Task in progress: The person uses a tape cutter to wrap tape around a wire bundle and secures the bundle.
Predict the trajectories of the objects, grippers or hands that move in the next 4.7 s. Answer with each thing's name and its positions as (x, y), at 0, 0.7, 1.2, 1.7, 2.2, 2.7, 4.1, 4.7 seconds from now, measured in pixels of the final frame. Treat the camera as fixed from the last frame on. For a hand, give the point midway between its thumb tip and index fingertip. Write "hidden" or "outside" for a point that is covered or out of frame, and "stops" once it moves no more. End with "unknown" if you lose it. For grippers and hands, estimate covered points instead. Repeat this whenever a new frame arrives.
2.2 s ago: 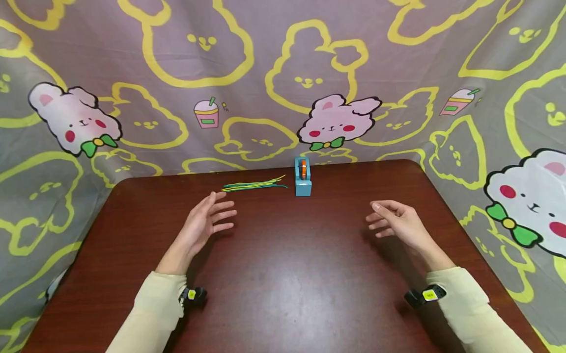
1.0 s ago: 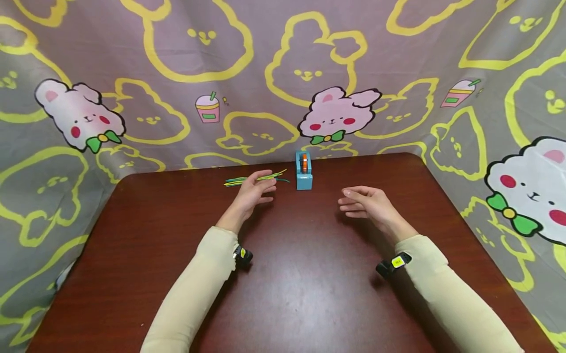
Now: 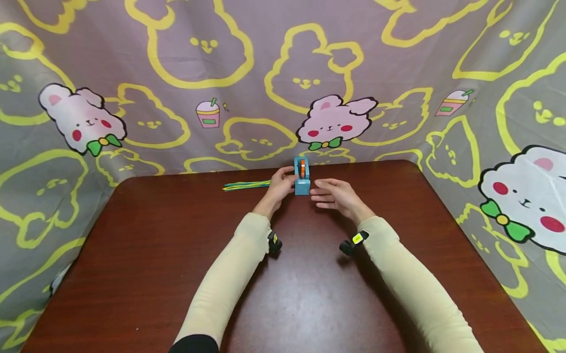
right hand: (315, 182) (309, 177) (304, 179) stops

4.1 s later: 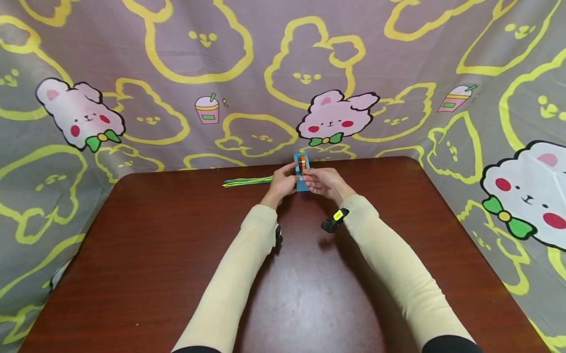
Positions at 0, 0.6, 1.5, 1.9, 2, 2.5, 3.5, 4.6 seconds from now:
right hand: (303, 172) (304, 174) (304, 177) (303, 178) (304, 179) (304, 181) (305, 184) (307, 190)

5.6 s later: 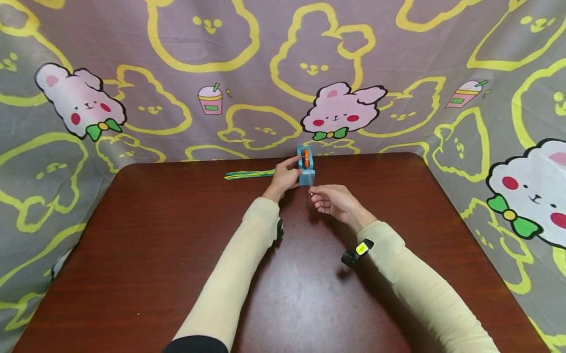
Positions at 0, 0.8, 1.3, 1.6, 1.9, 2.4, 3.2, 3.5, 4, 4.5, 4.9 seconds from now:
clear adhesive tape strip: (310, 178) (311, 180) (312, 181) (312, 183) (312, 184) (313, 185) (314, 187) (314, 188) (314, 190) stops
right hand: (310, 190) (312, 195) (313, 197) (313, 199) (314, 201) (315, 204) (317, 207) (318, 210) (319, 214) (320, 219) (320, 221)

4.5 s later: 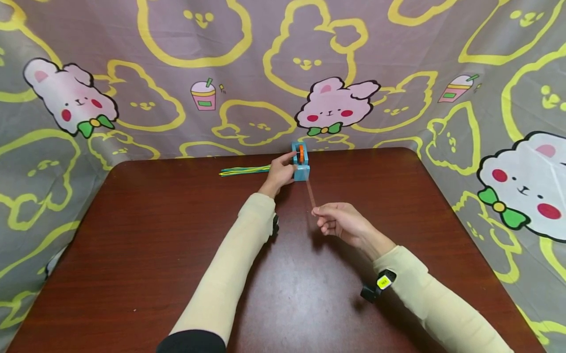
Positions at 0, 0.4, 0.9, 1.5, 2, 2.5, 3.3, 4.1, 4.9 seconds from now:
clear adhesive tape strip: (310, 187) (309, 188) (309, 190) (310, 192) (310, 194) (310, 196) (310, 200) (310, 203) (312, 206)
right hand: (314, 214) (314, 216) (314, 218) (315, 223) (316, 226) (316, 230) (317, 238) (318, 245) (319, 251)

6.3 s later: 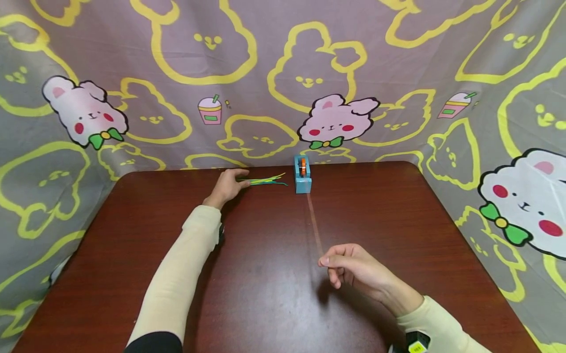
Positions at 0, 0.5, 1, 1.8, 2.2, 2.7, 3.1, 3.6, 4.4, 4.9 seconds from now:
left hand: (249, 177) (251, 180) (252, 183) (251, 184) (251, 185) (251, 187) (251, 187) (250, 186) (248, 190) (246, 192)

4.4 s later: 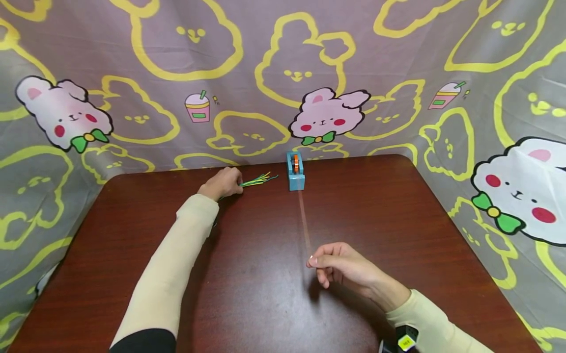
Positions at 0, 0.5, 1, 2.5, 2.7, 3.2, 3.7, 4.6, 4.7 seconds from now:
yellow, green and blue wire bundle: (244, 183) (244, 183) (244, 183) (240, 189) (242, 192) (249, 201) (268, 211) (301, 225) (305, 228)
left hand: (240, 189) (238, 191) (241, 191) (238, 191) (238, 195) (247, 204) (266, 215) (296, 233) (297, 235)

